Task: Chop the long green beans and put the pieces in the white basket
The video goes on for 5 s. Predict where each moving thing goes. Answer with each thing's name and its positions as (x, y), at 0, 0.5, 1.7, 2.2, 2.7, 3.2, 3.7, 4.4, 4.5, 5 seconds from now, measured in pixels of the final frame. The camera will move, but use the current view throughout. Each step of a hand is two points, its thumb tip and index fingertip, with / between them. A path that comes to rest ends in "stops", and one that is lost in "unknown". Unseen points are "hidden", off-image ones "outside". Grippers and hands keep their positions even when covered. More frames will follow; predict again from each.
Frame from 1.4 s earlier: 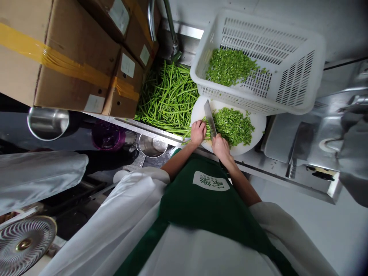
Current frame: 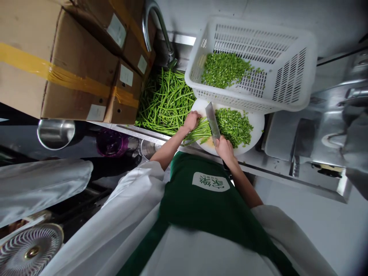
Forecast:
left hand: (198, 119)/(201, 119) (211, 141)/(208, 125) (207, 127)/(208, 127) (206, 128)/(207, 129) (214, 125)/(214, 126) (206, 128)/(207, 125) (206, 127)/(207, 125) (206, 126)/(207, 125) (205, 126)/(207, 124) (201, 127)/(201, 126)

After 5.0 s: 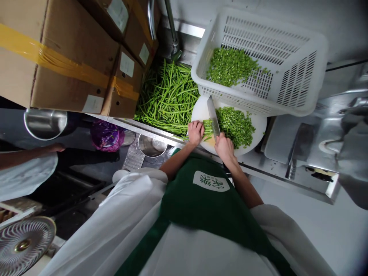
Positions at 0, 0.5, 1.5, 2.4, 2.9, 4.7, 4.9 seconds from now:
steel cleaver: (213, 117) (209, 116) (215, 121) stops
left hand: (203, 126)/(204, 125) (203, 126)/(203, 124) (208, 125)/(209, 124) (208, 133)/(207, 129) (206, 126)/(204, 126) (133, 155)/(135, 156) (121, 148)/(118, 142)

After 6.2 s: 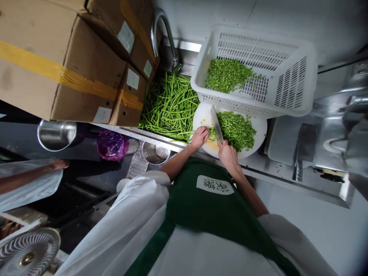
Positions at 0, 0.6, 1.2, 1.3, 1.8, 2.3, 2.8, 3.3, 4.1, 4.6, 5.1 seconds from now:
left hand: (209, 133)/(211, 132) (209, 134)/(211, 133) (209, 134)/(211, 133) (211, 133)/(213, 133) (208, 134)/(209, 133) (209, 134)/(210, 132) (209, 135)/(210, 132) (214, 134)/(214, 132) (207, 137)/(208, 136) (210, 142)/(209, 137) (207, 141)/(205, 136)

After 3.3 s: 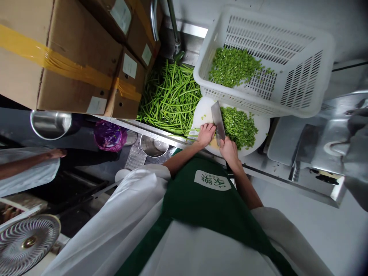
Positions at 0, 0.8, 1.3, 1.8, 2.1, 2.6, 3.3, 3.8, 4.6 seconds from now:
left hand: (215, 131)/(215, 129) (208, 134)/(208, 132) (210, 138)/(209, 134) (208, 138)/(206, 133) (205, 138)/(205, 136) (205, 138)/(206, 136) (211, 135)/(212, 136) (206, 138)/(208, 137) (209, 137)/(210, 137)

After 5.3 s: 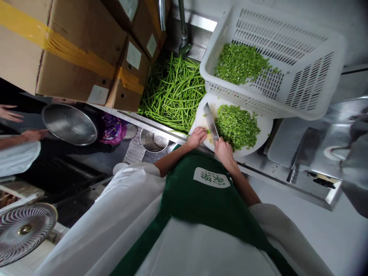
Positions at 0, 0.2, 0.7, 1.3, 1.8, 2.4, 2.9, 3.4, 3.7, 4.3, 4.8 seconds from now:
steel cleaver: (211, 123) (211, 123) (212, 123) (208, 121) (207, 122) (206, 117) (213, 114) (206, 119) (209, 118) (222, 142) (266, 144)
left hand: (207, 135)/(208, 136) (208, 135)/(209, 136) (209, 135)/(209, 135) (206, 135)/(206, 136) (206, 135)/(205, 135) (207, 140)/(208, 139) (215, 141)/(213, 140) (207, 136)/(206, 136) (201, 130)/(202, 129) (229, 155)/(245, 140) (223, 121)/(217, 109)
right hand: (218, 143)/(219, 143) (217, 143)/(218, 143) (219, 143)/(220, 144) (216, 142)/(217, 142) (216, 140)/(217, 141) (214, 133)/(215, 133) (219, 132)/(220, 132) (215, 137)/(216, 137) (222, 140)/(223, 139) (238, 159)/(240, 155) (266, 167)/(269, 165)

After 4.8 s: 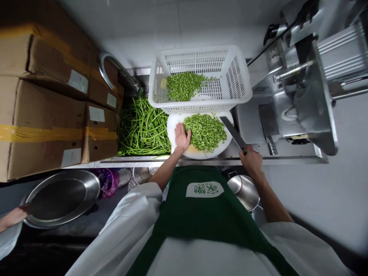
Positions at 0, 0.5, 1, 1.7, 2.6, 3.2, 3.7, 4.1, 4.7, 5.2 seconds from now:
steel cleaver: (233, 133) (233, 131) (229, 137) (215, 143) (219, 102) (238, 135) (218, 133) (225, 137) (213, 143) (215, 128)
heap of chopped green beans: (205, 132) (205, 132) (205, 131) (204, 128) (189, 72) hidden hidden hidden hidden hidden
smaller heap of chopped green beans: hidden hidden hidden hidden (202, 130) (203, 127) (205, 127) (205, 126) (206, 124) (214, 106)
left hand: (190, 130)/(182, 123) (207, 156)/(198, 137) (211, 141)/(199, 132) (220, 143)/(212, 132) (200, 66)/(191, 63) (187, 120)/(183, 115) (198, 127)/(195, 120) (209, 140)/(197, 128) (215, 141)/(209, 130) (222, 126)/(213, 106)
right hand: (242, 152)/(245, 148) (239, 147)/(240, 152) (230, 151)/(233, 155) (213, 153)/(215, 157) (222, 120)/(228, 126) (240, 155)/(240, 157) (224, 152)/(224, 156) (223, 152)/(225, 158) (209, 153)/(212, 160) (210, 142)/(212, 149)

